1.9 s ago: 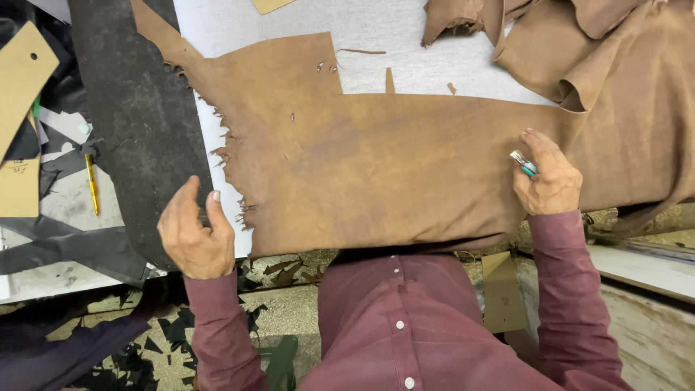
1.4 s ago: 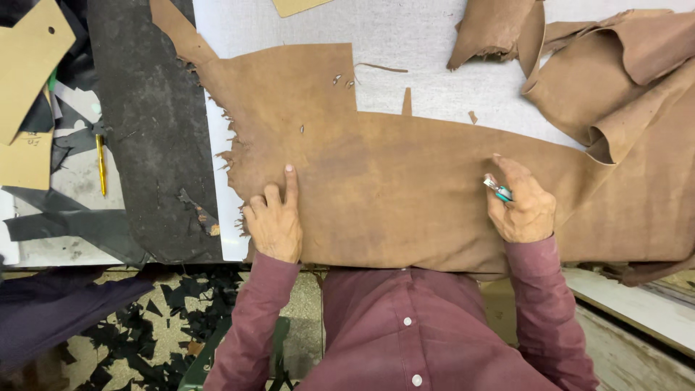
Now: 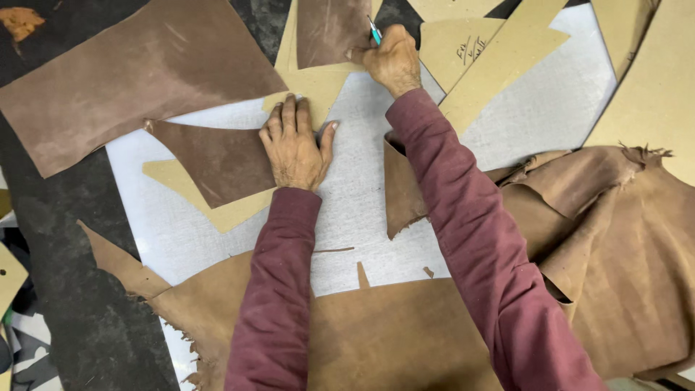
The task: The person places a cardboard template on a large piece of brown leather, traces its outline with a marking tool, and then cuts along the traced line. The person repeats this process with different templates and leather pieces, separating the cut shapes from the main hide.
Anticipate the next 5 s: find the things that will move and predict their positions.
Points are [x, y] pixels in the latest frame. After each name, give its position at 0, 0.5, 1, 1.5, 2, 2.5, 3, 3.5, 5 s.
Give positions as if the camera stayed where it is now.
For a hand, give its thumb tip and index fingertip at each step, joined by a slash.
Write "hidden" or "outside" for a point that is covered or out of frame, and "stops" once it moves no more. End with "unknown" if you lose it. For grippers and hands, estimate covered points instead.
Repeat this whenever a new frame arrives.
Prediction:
teal-handled craft knife: [376, 35] [397, 59] [437, 208] [491, 315] outside outside [524, 367] [526, 371] outside
long curved cardboard template: [291, 33] [314, 63] [309, 185] [235, 239] outside [397, 366] [388, 320] [397, 326] [388, 329]
long cut brown leather piece: [331, 30] [325, 31] [362, 172] hidden hidden hidden hidden hidden hidden
left hand: [343, 111]/[304, 82] [323, 104]/[288, 77] [330, 235]/[332, 210] outside/[176, 355] outside outside/[274, 349] [287, 368]/[264, 331] [296, 377]/[285, 357] [294, 367]/[287, 349]
right hand: [326, 36]/[361, 33] [341, 36]/[369, 38] [418, 205]/[419, 213] unknown

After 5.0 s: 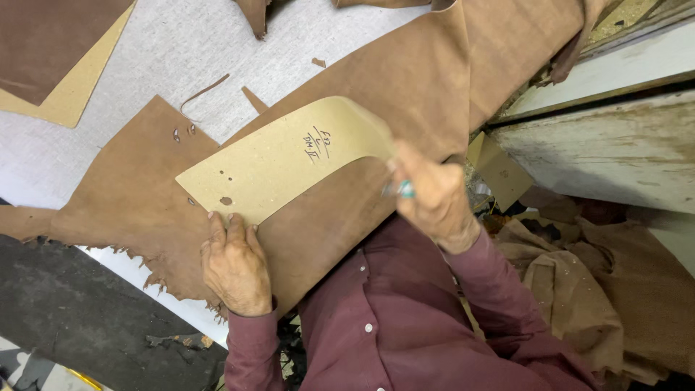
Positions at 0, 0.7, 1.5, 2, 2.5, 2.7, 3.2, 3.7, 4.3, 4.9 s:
teal-handled craft knife: [405, 190] [479, 110] outside [583, 1] [197, 151] [187, 161] [309, 108] [449, 68] [434, 92] [444, 134]
long curved cardboard template: [315, 143] [307, 149] [302, 148] [315, 138] [328, 127] [326, 121] [319, 149] [310, 156] [307, 155] [303, 147]
large brown leather hide: [396, 109] [396, 109] [458, 97] [412, 150] stops
left hand: [251, 227]/[235, 215] [245, 232]/[230, 217] [242, 231]/[226, 219] [250, 227]/[233, 214] [321, 157]/[252, 161] [329, 156]/[263, 164] [326, 167]/[246, 174] [324, 177]/[262, 166] [384, 129]/[403, 92] [379, 127]/[401, 86]
right hand: [395, 171]/[389, 150] [456, 103]/[481, 87] outside [572, 13]/[577, 6] [203, 152]/[183, 146] [204, 160]/[169, 159] [332, 118]/[305, 102] [467, 74]/[444, 61] [435, 101]/[434, 83] [451, 150]/[445, 132]

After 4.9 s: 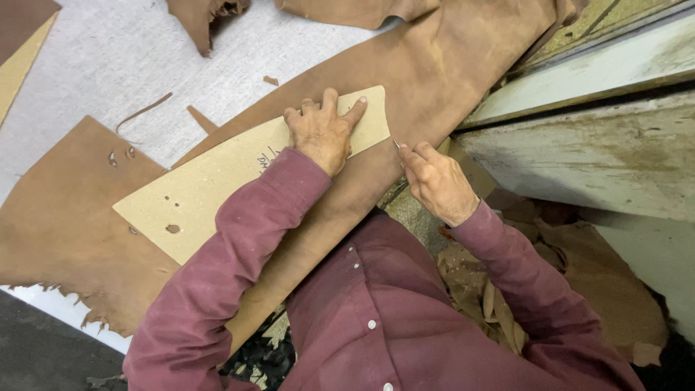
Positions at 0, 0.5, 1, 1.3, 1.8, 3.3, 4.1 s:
teal-handled craft knife: [402, 150] [235, 214] [216, 240] [205, 254] [264, 232] [431, 139] outside
long curved cardboard template: [261, 163] [284, 154] [300, 152] [305, 151] [298, 156] [298, 155] outside
left hand: [339, 142]/[359, 101] [218, 167]/[250, 149] [240, 159]/[288, 129] [246, 166]/[290, 125] [234, 181]/[276, 130] [222, 251]/[177, 244] [185, 190]/[147, 164]
right hand: [409, 165]/[403, 148] [253, 223]/[244, 207] [165, 241]/[154, 221] [227, 276]/[203, 249] [239, 269]/[208, 255] [403, 117]/[401, 118] outside/[438, 4]

